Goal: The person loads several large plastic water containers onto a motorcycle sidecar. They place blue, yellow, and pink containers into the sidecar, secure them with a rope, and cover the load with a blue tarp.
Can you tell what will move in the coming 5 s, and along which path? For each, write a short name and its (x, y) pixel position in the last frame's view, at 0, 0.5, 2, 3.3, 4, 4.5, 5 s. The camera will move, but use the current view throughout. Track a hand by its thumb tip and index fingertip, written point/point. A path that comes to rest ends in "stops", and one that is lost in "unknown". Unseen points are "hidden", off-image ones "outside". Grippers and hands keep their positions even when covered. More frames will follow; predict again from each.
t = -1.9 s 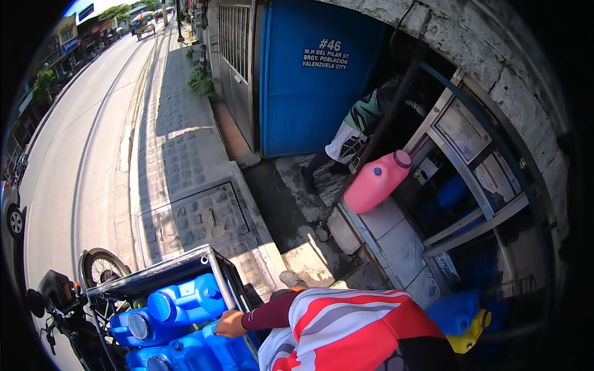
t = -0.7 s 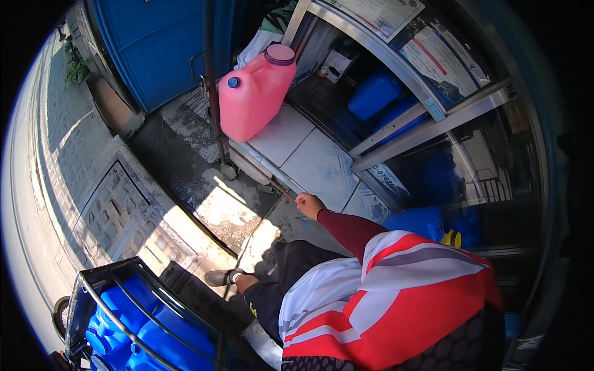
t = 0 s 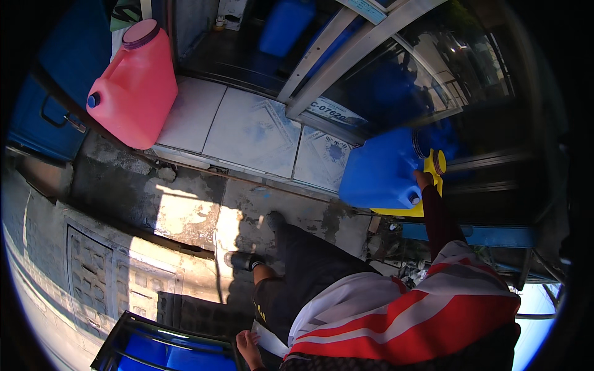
blue plastic water container: (382, 172) (375, 179) (318, 155) outside outside outside outside
left hand: (247, 330)/(249, 332) (263, 303)/(259, 300) (271, 151)/(278, 170) outside outside outside outside
right hand: (413, 171)/(415, 178) (407, 177)/(408, 175) (374, 166)/(377, 162) unknown

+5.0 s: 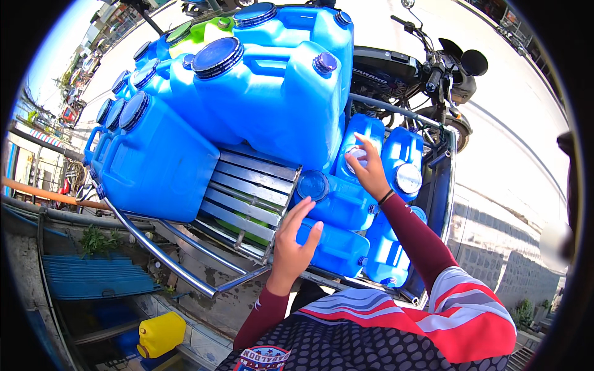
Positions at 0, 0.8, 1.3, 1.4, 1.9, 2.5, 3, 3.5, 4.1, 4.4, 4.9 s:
yellow plastic water container: (162, 335) (162, 335) (162, 335) (162, 335) (162, 335) (162, 335) (162, 335) (162, 335) (162, 335) (162, 335) (162, 315)
left hand: (319, 224)/(313, 203) (216, 253)/(224, 235) (226, 257)/(230, 239) (224, 258)/(227, 239) (231, 269)/(230, 243) (229, 276)/(229, 254) (229, 282)/(231, 256) (229, 280)/(233, 254) (225, 286)/(232, 251) (187, 323)/(205, 310) (206, 337)/(212, 337)
right hand: (346, 157)/(356, 134) (332, 269)/(343, 269) (311, 327)/(313, 327) (301, 350)/(306, 349) outside (221, 348)/(219, 345) (208, 338)/(209, 337) (215, 339)/(217, 335) (240, 344)/(240, 341) (246, 348)/(248, 347) (149, 331)/(142, 328)

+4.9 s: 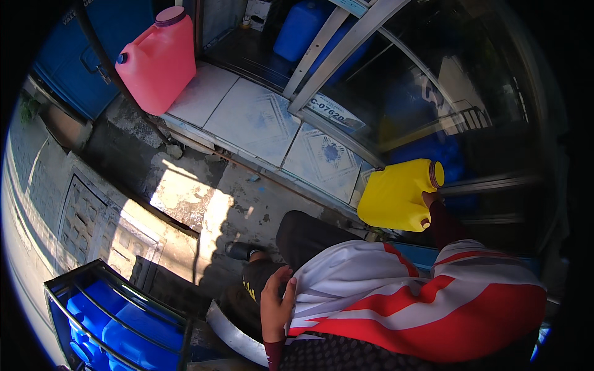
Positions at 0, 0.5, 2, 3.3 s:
yellow plastic water container: (399, 196) (405, 194) (269, 118) hidden
left hand: (294, 280)/(287, 269) (311, 247)/(311, 244) (258, 126)/(266, 149) outside/(95, 367)
right hand: (423, 193)/(432, 195) (435, 196)/(436, 200) (327, 115)/(341, 125) unknown

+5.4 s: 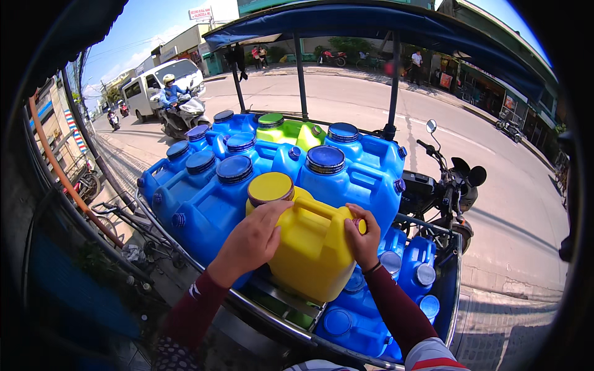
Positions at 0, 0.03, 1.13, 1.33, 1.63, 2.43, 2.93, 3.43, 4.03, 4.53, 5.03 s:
yellow plastic water container: (311, 241) (305, 242) (287, 263) (282, 271) (279, 275) (265, 273) (315, 298) hidden hidden hidden hidden
left hand: (281, 227)/(291, 205) (287, 219)/(299, 198) (297, 237)/(290, 227) (286, 262)/(288, 248) (288, 266)/(289, 254) (333, 278)/(329, 258) (324, 262)/(342, 249) unknown
right hand: (346, 222)/(350, 209) (341, 220)/(346, 206) (334, 233)/(325, 223) (332, 275)/(329, 246) (340, 267)/(323, 242) (324, 301)/(321, 249) (333, 344)/(333, 331) outside unknown

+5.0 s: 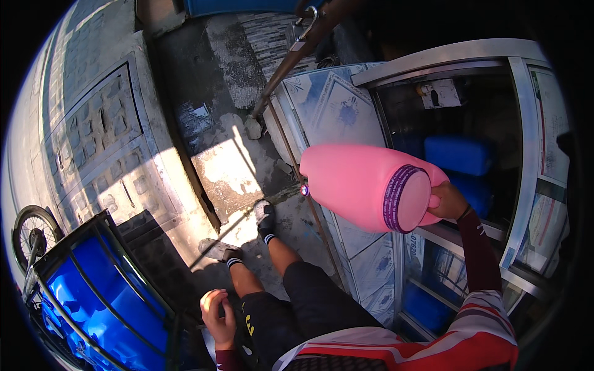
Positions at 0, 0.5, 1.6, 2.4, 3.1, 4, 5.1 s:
pink plastic water container: (369, 185) (395, 185) (375, 184) (386, 174) (407, 168) (410, 162) (372, 190)
left hand: (225, 301)/(226, 296) (405, 236)/(406, 183) (407, 213)/(417, 185) (404, 219)/(417, 186) (409, 224)/(420, 189) (350, 195)/(330, 162) (309, 166)/(311, 181)
right hand: (422, 206)/(421, 196) (419, 203)/(421, 197) (450, 193)/(451, 193) (439, 194)/(435, 205) (404, 212)/(403, 213) (399, 219)/(405, 219) (407, 215)/(419, 222)

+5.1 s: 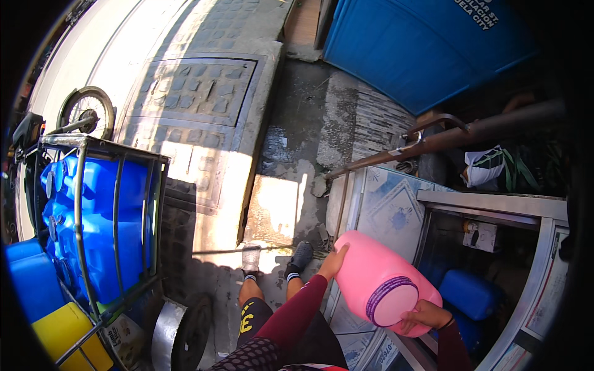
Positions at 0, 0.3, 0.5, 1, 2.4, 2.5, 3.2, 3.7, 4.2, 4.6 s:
pink plastic water container: (385, 283) (368, 287) (332, 297) (52, 295) (24, 277) (24, 276) (29, 270) (26, 271) hidden hidden
left hand: (346, 243)/(339, 256) (334, 248)/(329, 258) (290, 269)/(286, 269) (62, 279)/(85, 276) (58, 308)/(53, 295) (59, 307)/(54, 295) (70, 297)/(68, 282) (61, 292)/(56, 284) (53, 311)/(49, 298) (58, 320)/(49, 300)
right hand: (399, 316)/(404, 327) (380, 326)/(393, 333) (348, 342)/(367, 342) unknown

